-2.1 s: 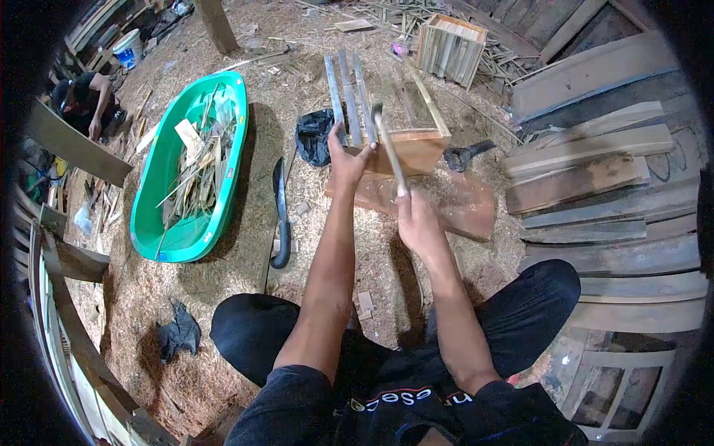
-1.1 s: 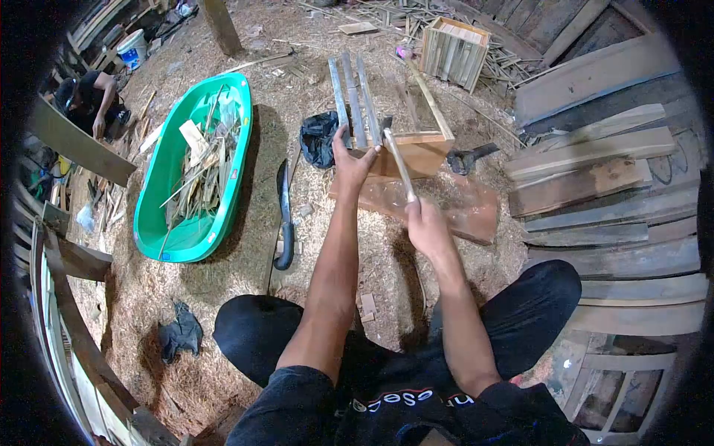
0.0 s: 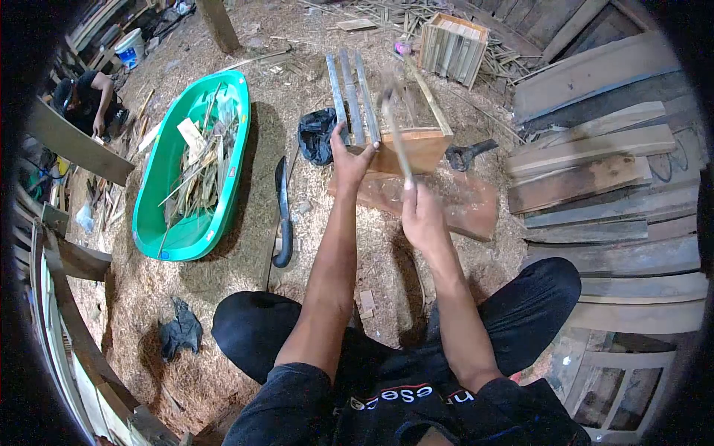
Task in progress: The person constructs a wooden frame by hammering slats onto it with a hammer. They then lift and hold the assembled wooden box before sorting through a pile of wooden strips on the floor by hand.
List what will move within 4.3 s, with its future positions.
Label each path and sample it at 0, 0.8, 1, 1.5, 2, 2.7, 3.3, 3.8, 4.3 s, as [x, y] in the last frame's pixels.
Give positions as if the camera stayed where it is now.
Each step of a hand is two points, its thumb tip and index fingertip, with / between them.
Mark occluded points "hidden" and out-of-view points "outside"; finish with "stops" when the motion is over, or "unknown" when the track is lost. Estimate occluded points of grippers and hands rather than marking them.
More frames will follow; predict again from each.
wooden-handled hammer: [397, 143] [390, 149] [390, 152] [395, 106] [382, 121] [392, 139] stops
left hand: [376, 144]/[343, 122] [377, 147]/[343, 125] [377, 144]/[342, 123] [375, 145]/[343, 122] [373, 142]/[332, 127] [360, 138]/[343, 133] [359, 146]/[341, 139] stops
right hand: [408, 185]/[408, 196] [405, 196]/[402, 203] [405, 192]/[406, 200] [397, 148]/[394, 167] [397, 156]/[396, 154] [411, 180]/[410, 167] [408, 186]/[409, 168] [411, 190]/[414, 169] [412, 184]/[413, 164]

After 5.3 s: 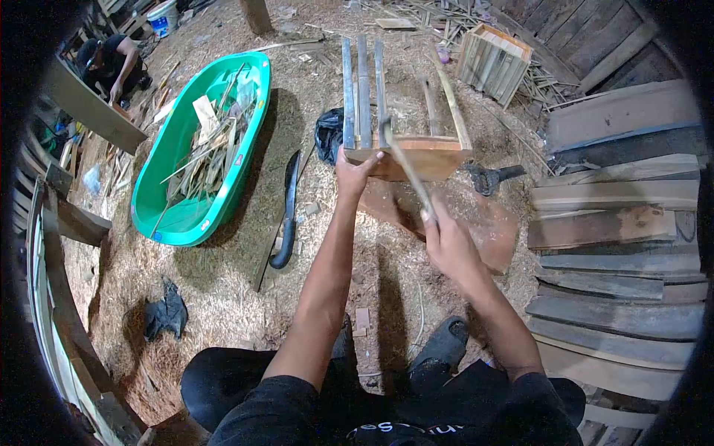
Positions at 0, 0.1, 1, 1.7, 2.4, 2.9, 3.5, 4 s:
wooden-handled hammer: [408, 169] [411, 163] [427, 130] [419, 156] [409, 164] [407, 170] stops
left hand: [380, 153]/[361, 142] [381, 152]/[361, 141] [357, 156]/[357, 149] [371, 117]/[367, 99] [370, 121]/[367, 101] stops
right hand: [429, 217]/[435, 193] [433, 214]/[438, 188] [438, 171]/[441, 158] [431, 201]/[431, 193] [424, 211]/[430, 193] [425, 216]/[430, 194] [429, 224]/[432, 206] [429, 220]/[434, 196]

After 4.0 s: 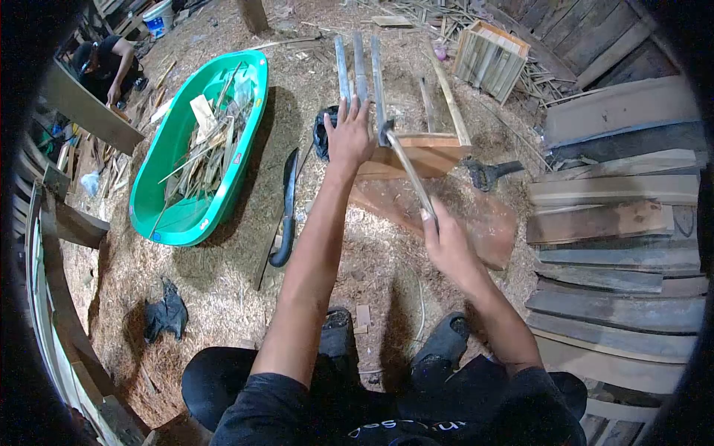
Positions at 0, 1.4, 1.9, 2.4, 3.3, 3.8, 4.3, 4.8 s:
wooden-handled hammer: [409, 169] [409, 169] [427, 151] [430, 145] [424, 163] [437, 145] [431, 147] [423, 164]
right hand: [430, 215]/[434, 192] [431, 215]/[436, 194] [436, 212]/[440, 188] [436, 210]/[441, 189] [435, 213]/[437, 200] [439, 210]/[442, 208] [444, 206]/[446, 203] [433, 211]/[438, 214]

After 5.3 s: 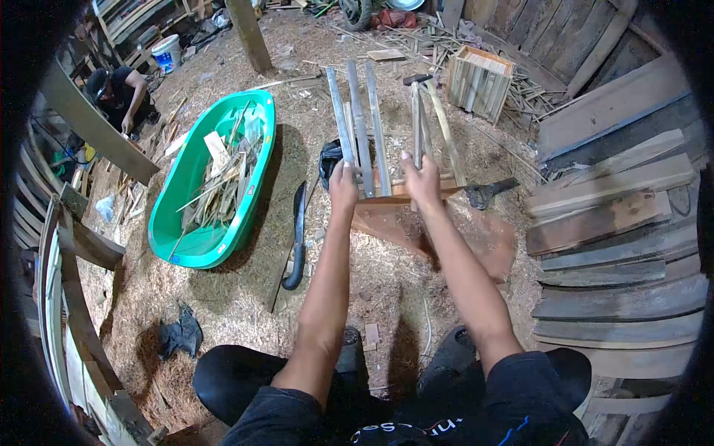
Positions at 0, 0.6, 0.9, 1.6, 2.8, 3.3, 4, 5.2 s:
wooden-handled hammer: [417, 134] [407, 143] [407, 148] [405, 137] [402, 133] stops
wooden box frame with slats: [396, 167] [402, 176] [405, 179] [403, 175] [402, 171] stops
left hand: [348, 162]/[356, 159] [363, 177]/[365, 181] [368, 184]/[371, 186] [363, 164]/[362, 167] [369, 156]/[366, 163] [370, 153]/[371, 160] stops
right hand: [403, 153]/[406, 163] [389, 161]/[388, 158] [389, 171]/[385, 170] [386, 160]/[382, 160] [386, 156]/[385, 154] stops

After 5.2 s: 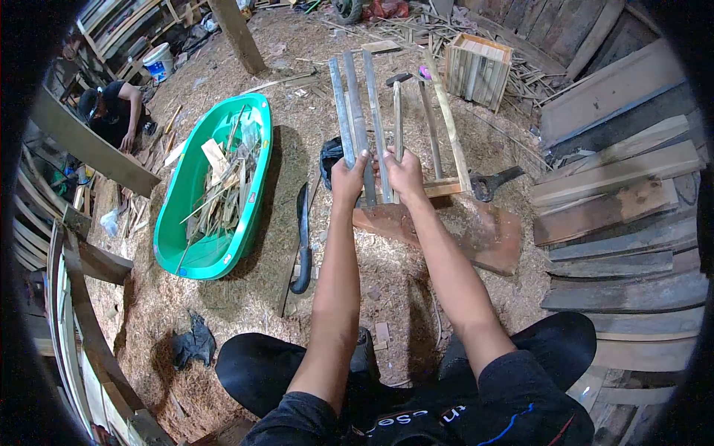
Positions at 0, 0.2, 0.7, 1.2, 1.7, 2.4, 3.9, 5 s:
wooden-handled hammer: [398, 128] [415, 123] [475, 143] [487, 194] [472, 206] hidden [481, 197] [481, 198]
wooden box frame with slats: [403, 167] [401, 163] [401, 159] [407, 182] [407, 188] [408, 213] [408, 201] [409, 202]
left hand: [365, 151]/[369, 159] [358, 150]/[364, 158] [332, 162]/[356, 159] [330, 186]/[352, 180] [337, 203]/[352, 196] [342, 215]/[353, 215] [352, 206]/[353, 192] [353, 206]/[353, 190]
right hand: [386, 152]/[384, 150] [404, 147]/[404, 143] [459, 154]/[457, 151] [471, 190]/[468, 186] [460, 210]/[453, 210] [452, 222]/[451, 216] [461, 208]/[461, 197] [463, 208]/[462, 198]

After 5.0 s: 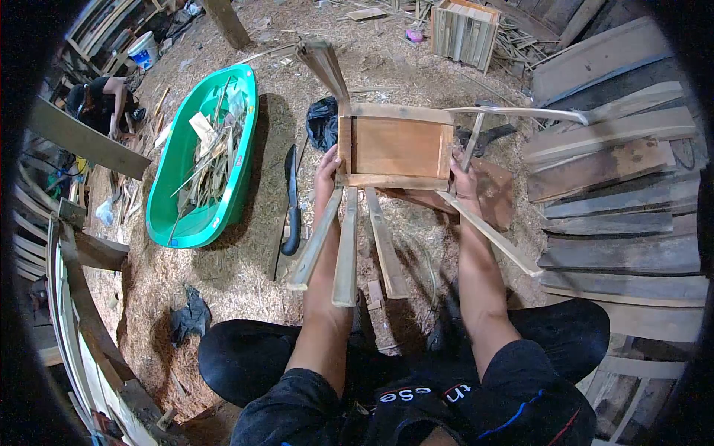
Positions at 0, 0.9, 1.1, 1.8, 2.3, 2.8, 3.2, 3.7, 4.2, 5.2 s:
wooden-handled hammer: [470, 148] [467, 140] [469, 137] [475, 101] [385, 141] [390, 139] [392, 137] [388, 131] [385, 132] [392, 142]
wooden box frame with slats: [395, 154] [398, 142] [395, 134] [385, 128] [383, 124] [383, 124] [383, 125] [381, 124] [381, 126] [385, 129]
left hand: [338, 160]/[338, 145] [314, 141]/[339, 140] [313, 133]/[342, 142] [345, 121]/[348, 127] [344, 119]/[348, 123] [343, 119]/[346, 122] [340, 119]/[347, 123] [345, 117]/[349, 121] [345, 119]/[352, 125] [347, 123]/[352, 129]
right hand: [451, 159]/[450, 149] [452, 152]/[449, 144] [455, 149]/[452, 141] [448, 115]/[444, 116] [387, 142]/[375, 150] [387, 141]/[376, 151] [390, 140]/[379, 148] [385, 138]/[375, 149] [376, 143]/[375, 156] [381, 149]/[382, 161]

